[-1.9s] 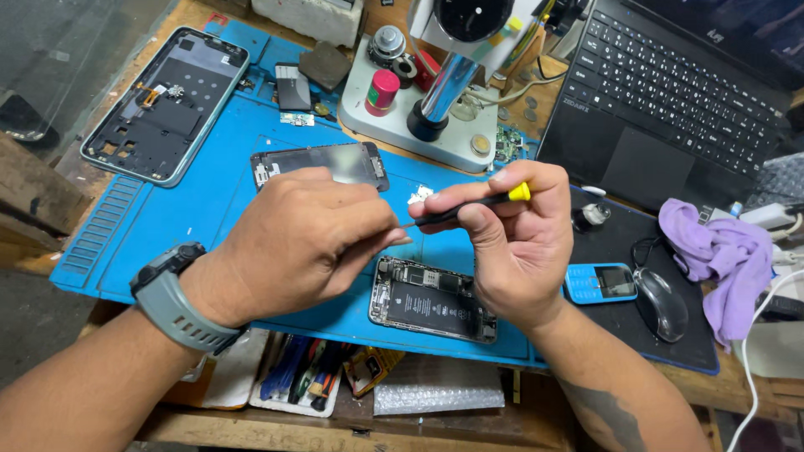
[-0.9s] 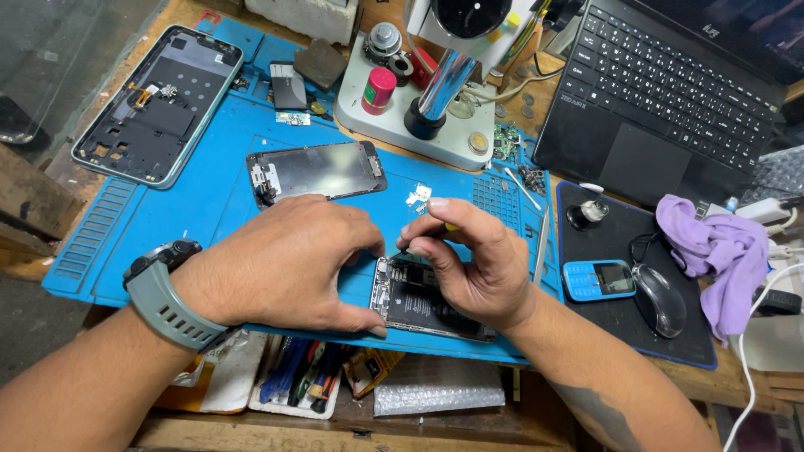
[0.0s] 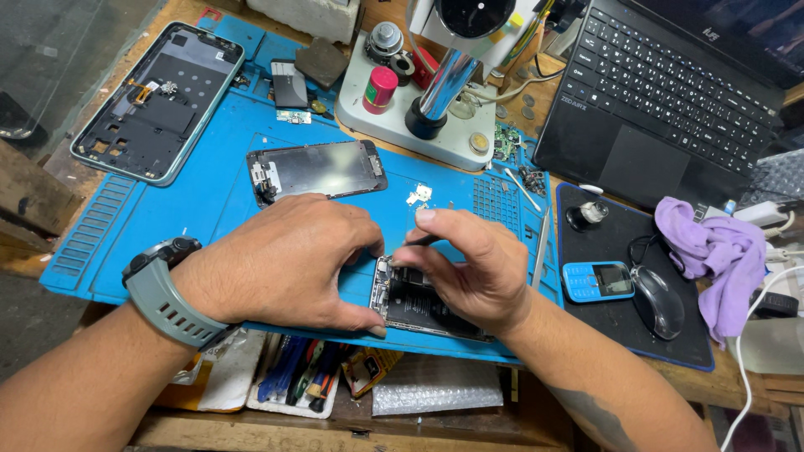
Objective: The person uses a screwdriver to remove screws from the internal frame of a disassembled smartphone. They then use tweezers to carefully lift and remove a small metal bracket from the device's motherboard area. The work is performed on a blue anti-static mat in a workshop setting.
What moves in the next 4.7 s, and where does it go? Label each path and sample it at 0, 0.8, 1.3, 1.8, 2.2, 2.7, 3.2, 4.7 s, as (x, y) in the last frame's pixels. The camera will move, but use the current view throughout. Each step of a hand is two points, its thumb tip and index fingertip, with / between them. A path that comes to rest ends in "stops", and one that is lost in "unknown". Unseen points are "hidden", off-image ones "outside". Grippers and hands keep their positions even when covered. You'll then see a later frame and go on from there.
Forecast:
black precision screwdriver with yellow cap: (421, 242) (414, 233) (413, 239) (410, 239) (411, 236) (410, 236) (413, 236) (470, 192)
left hand: (376, 336)/(370, 260) (381, 335)/(355, 263) (383, 337)/(372, 261) (382, 338)/(356, 262) (382, 336)/(361, 261) (385, 335)/(356, 260) (386, 338)/(370, 263) (386, 249)/(380, 241)
right hand: (400, 252)/(423, 215) (413, 242)/(419, 208) (400, 248)/(413, 228) (410, 247)/(410, 211) (418, 243)/(417, 205) (414, 244)/(410, 210) (401, 253)/(411, 209) (468, 198)/(508, 133)

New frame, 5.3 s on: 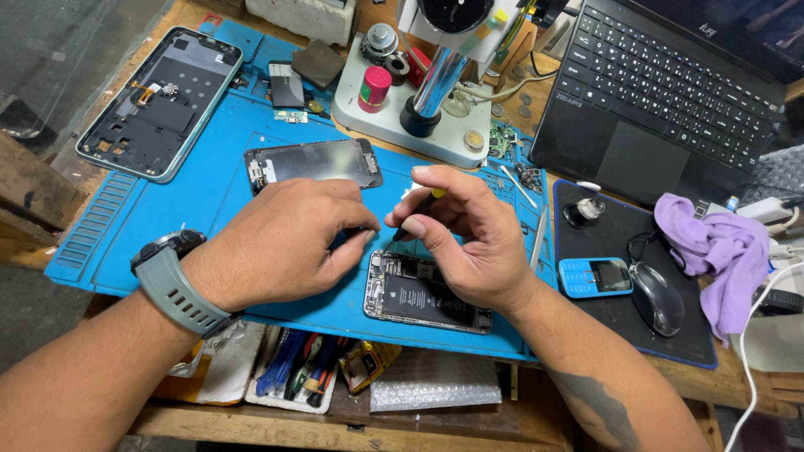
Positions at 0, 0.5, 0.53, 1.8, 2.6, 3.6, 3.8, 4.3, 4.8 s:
black precision screwdriver with yellow cap: (413, 218) (413, 217) (413, 217) (473, 212) (416, 245) (395, 262) (397, 261) (391, 266) (400, 253)
left hand: (363, 243)/(370, 234) (364, 247)/(370, 238) (364, 247)/(371, 238) (393, 193)/(402, 177) (366, 325)/(355, 259) (363, 315)/(352, 267) (362, 313)/(353, 266) (368, 316)/(352, 264) (374, 310)/(372, 250)
right hand: (413, 228)/(417, 176) (413, 225)/(419, 176) (414, 225)/(420, 175) (468, 222)/(514, 173) (404, 262)/(416, 224) (380, 286)/(393, 255) (377, 284)/(395, 251) (392, 268)/(389, 251) (414, 260)/(406, 230)

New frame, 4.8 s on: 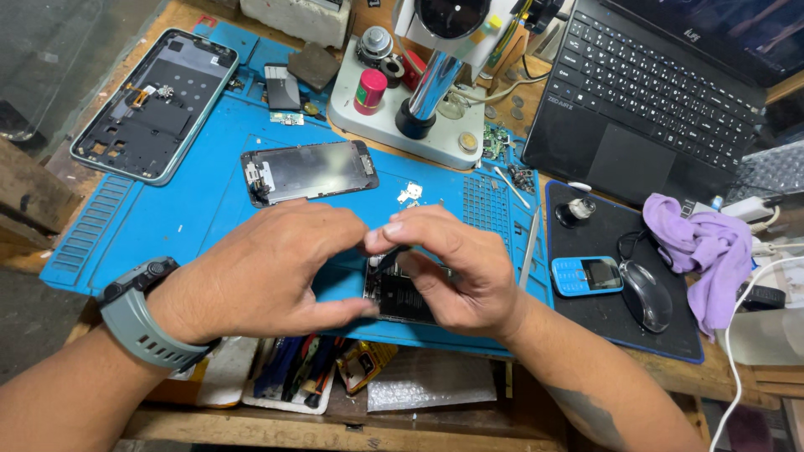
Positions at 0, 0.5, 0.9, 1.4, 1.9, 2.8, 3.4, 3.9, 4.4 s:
black precision screwdriver with yellow cap: (389, 256) (396, 255) (388, 264) (391, 257) (396, 247) (399, 239) (409, 231) (479, 180) (490, 188)
left hand: (364, 313)/(362, 253) (358, 277)/(361, 259) (365, 295)/(368, 267) (365, 288)/(368, 267) (369, 292)/(369, 261) (355, 263)/(355, 249) (371, 289)/(357, 260) (365, 263)/(356, 250) (422, 210)/(431, 199)
right hand: (404, 262)/(395, 233) (388, 262)/(384, 222) (385, 285)/(384, 243) (396, 272)/(388, 237) (394, 263)/(391, 210) (399, 253)/(395, 208) (414, 242)/(422, 193) (481, 187)/(522, 141) (489, 193)/(526, 150)

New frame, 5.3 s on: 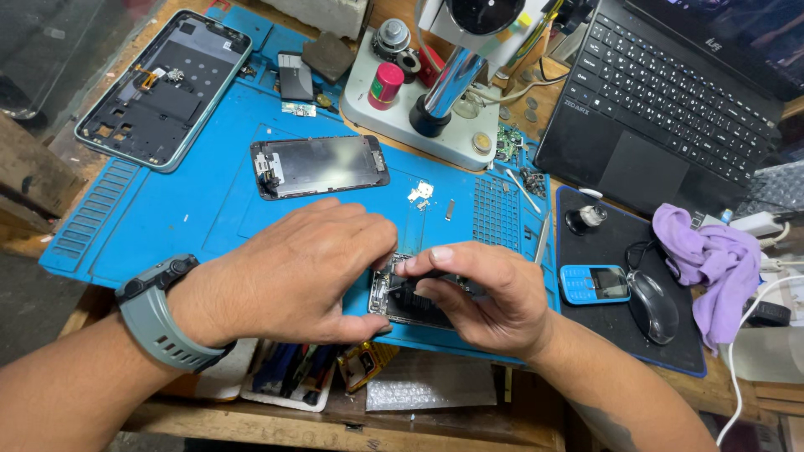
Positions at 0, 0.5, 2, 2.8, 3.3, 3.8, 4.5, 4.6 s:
black precision screwdriver with yellow cap: (421, 277) (420, 276) (413, 286) (406, 288) (414, 282) (411, 281) stops
left hand: (380, 330)/(379, 261) (381, 332)/(378, 265) (379, 332)/(377, 264) (381, 332)/(376, 268) (380, 300)/(390, 275) (370, 292)/(386, 282) (384, 308)/(386, 291) (385, 307)/(385, 289)
right hand: (421, 288)/(438, 252) (419, 285)/(436, 250) (416, 296)/(435, 267) (410, 295)/(420, 272) (414, 297)/(427, 266) (423, 286)/(422, 258) (412, 299)/(420, 267) (411, 293)/(414, 259)

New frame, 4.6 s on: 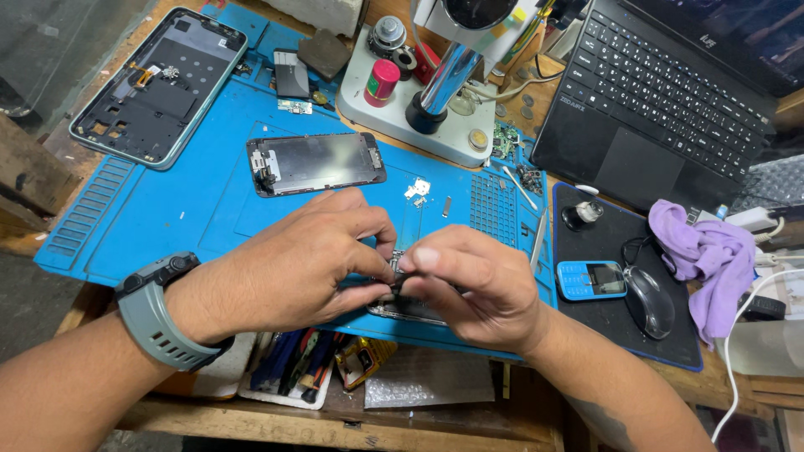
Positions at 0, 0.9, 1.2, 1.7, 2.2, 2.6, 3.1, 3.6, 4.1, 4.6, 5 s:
black precision screwdriver with yellow cap: (406, 276) (437, 267) (416, 286) (405, 301) (397, 301) (407, 304) (402, 298) (401, 302) (427, 281) (480, 215) (498, 177)
left hand: (383, 301)/(383, 283) (376, 270)/(372, 254) (370, 292)/(366, 276) (362, 310)/(357, 295) (363, 308)/(360, 293) (368, 312)/(365, 297) (378, 316)/(382, 299) (382, 317)/(385, 299) (380, 301)/(385, 286) (383, 245)/(374, 231) (418, 208)/(416, 203)
right hand: (409, 286)/(412, 251) (434, 284)/(464, 229) (413, 300)/(434, 262) (400, 329)/(417, 298) (418, 314)/(419, 301) (415, 341)/(424, 305) (415, 321)/(421, 291) (415, 325)/(418, 296) (426, 300)/(439, 253) (480, 225)/(515, 166) (498, 180)/(534, 124)

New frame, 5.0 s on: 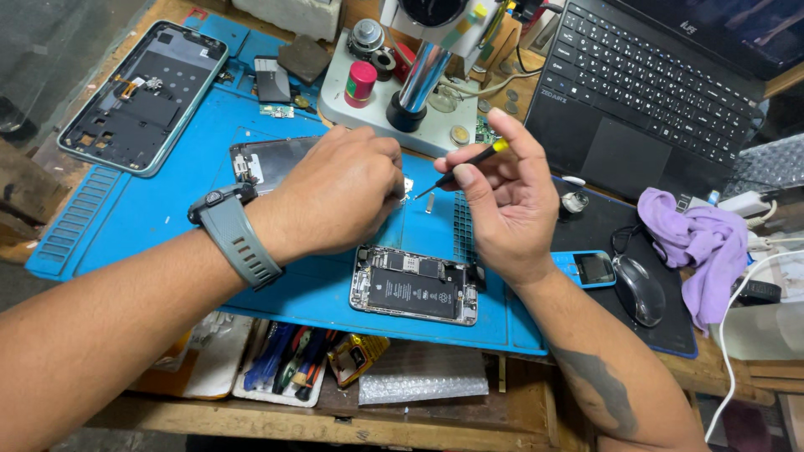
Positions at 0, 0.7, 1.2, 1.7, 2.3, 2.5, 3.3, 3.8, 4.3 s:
black precision screwdriver with yellow cap: (462, 168) (457, 191) (373, 267) (364, 266) (347, 276) (348, 276) (354, 266) (359, 283) (356, 271)
left hand: (389, 204)/(388, 199) (365, 265)/(368, 212) (342, 309)/(340, 250) (343, 313)/(340, 255) (340, 309)/(340, 257) (343, 311)/(333, 261) (315, 285)/(341, 262) (321, 276)/(329, 270) (323, 284)/(331, 273)
right hand: (463, 171)/(493, 113) (453, 201)/(488, 155) (376, 277)/(385, 247) (365, 279)/(372, 248) (360, 283)/(353, 260) (359, 272)/(341, 248) (367, 273)/(358, 239) (359, 312)/(360, 265) (372, 288)/(366, 246)

